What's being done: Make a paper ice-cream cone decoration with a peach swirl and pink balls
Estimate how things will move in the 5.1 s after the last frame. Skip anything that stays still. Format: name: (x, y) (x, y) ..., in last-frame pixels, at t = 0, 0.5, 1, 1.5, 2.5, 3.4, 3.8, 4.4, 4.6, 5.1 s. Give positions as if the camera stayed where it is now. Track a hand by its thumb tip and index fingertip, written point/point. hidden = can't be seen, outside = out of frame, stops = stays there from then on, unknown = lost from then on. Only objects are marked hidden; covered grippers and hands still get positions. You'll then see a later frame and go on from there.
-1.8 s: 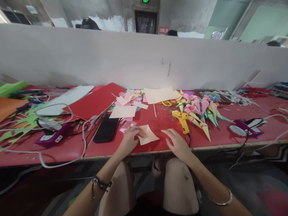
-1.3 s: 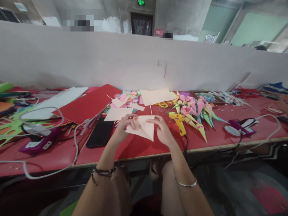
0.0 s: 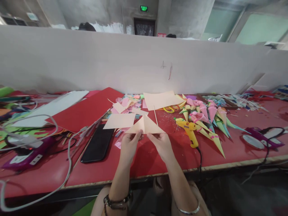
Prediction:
peach paper square, folded into a triangle: (145, 126) (145, 128) (147, 133) (146, 138) (149, 138) (150, 140) (150, 140) (147, 137) (146, 135) (152, 141)
left hand: (142, 130)/(142, 132) (144, 135)/(145, 138) (144, 138)/(144, 141) (150, 144)/(151, 141) (151, 141)/(152, 146) (152, 140)/(153, 151) (151, 141)/(152, 151) (148, 139)/(146, 149) (145, 137)/(143, 149) (150, 142)/(146, 155)
right hand: (148, 132)/(147, 127) (147, 134)/(144, 136) (148, 139)/(146, 140) (148, 144)/(146, 142) (156, 138)/(158, 140) (160, 136)/(157, 139) (160, 136)/(160, 142) (161, 136)/(160, 145) (157, 139)/(157, 148) (155, 142)/(155, 149)

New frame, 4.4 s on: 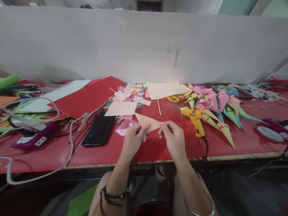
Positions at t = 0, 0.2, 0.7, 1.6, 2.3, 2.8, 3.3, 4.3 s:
peach paper square, folded into a triangle: (148, 123) (146, 121) (153, 128) (152, 123) (154, 128) (155, 126) stops
left hand: (149, 125)/(146, 136) (145, 123)/(143, 135) (151, 129)/(146, 142) (145, 124)/(145, 134) (145, 126)/(146, 138) (152, 129)/(151, 144) (153, 129)/(152, 142) (149, 129)/(150, 140)
right hand: (162, 123)/(161, 131) (158, 125)/(158, 134) (156, 128)/(155, 135) (155, 130)/(157, 119) (156, 129)/(154, 131) (158, 126)/(158, 122) (157, 127)/(157, 136) (156, 129)/(156, 133)

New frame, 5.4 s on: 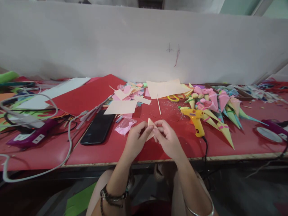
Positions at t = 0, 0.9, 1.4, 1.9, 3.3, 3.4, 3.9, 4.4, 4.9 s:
peach paper square, folded into a triangle: (150, 128) (148, 128) (148, 126) (147, 126) (153, 123) (153, 122) (157, 127) (159, 122) (156, 122)
left hand: (151, 125)/(148, 135) (144, 121)/(145, 126) (145, 124)/(144, 133) (145, 122)/(141, 136) (155, 130)/(148, 141) (154, 129)/(146, 142) (140, 123)/(139, 133) (137, 122)/(135, 124) (131, 113)/(129, 107)
right hand: (153, 129)/(153, 129) (148, 131)/(151, 143) (149, 131)/(150, 144) (145, 136)/(147, 145) (158, 124)/(157, 135) (158, 124)/(156, 133) (159, 124)/(160, 133) (163, 126)/(162, 119) (162, 126)/(160, 127)

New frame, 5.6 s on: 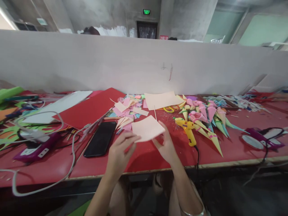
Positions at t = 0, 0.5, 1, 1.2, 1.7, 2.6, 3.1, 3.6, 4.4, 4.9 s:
rectangular peach paper sheet: (148, 128) (156, 152) (156, 149) (154, 147) stops
left hand: (134, 140)/(140, 137) (142, 162)/(151, 157) (150, 162)/(152, 145) (150, 159)/(151, 143) (152, 160)/(149, 139) (151, 160)/(150, 139) (151, 160)/(150, 141) (151, 163)/(148, 140) (149, 164)/(152, 149) (149, 165)/(153, 149)
right hand: (156, 138)/(159, 123) (172, 155)/(167, 158) (165, 152)/(164, 155) (160, 147)/(160, 150) (154, 144)/(156, 145) (153, 142)/(157, 144) stops

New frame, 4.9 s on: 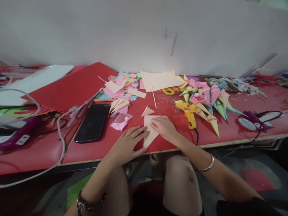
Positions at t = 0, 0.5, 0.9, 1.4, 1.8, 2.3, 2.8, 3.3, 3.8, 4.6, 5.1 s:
rectangular peach paper sheet: (151, 130) (151, 130) (153, 128) (154, 128) (153, 128) (153, 128) (152, 128) (157, 132) (157, 137) (156, 135) (156, 133)
right hand: (150, 125)/(152, 126) (151, 124)/(153, 124) (156, 144)/(146, 146) (155, 153)/(147, 148) (166, 137)/(160, 132) (170, 130)/(167, 123) (166, 128)/(161, 124) (163, 135)/(160, 134) (166, 142)/(158, 141) (162, 144)/(157, 145) (159, 138)/(161, 137)

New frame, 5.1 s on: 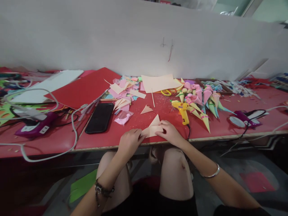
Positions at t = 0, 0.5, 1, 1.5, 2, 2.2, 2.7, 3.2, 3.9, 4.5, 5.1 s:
left hand: (145, 134)/(140, 138) (146, 141)/(156, 136) (133, 141)/(145, 139) (134, 144)/(143, 139) (133, 147)/(142, 139) (133, 147)/(142, 139) (134, 148)/(142, 139) (147, 136)/(147, 122) (150, 132)/(150, 126) (149, 132)/(148, 123) (149, 131)/(148, 124)
right hand: (155, 132)/(157, 132) (155, 132)/(157, 131) (155, 132)/(156, 130) (155, 141)/(145, 139) (159, 141)/(151, 138) (166, 140)/(158, 136) (170, 137)/(164, 135) (157, 133)/(151, 127) (160, 119)/(154, 121) (154, 121)/(153, 121) (157, 123)/(153, 126)

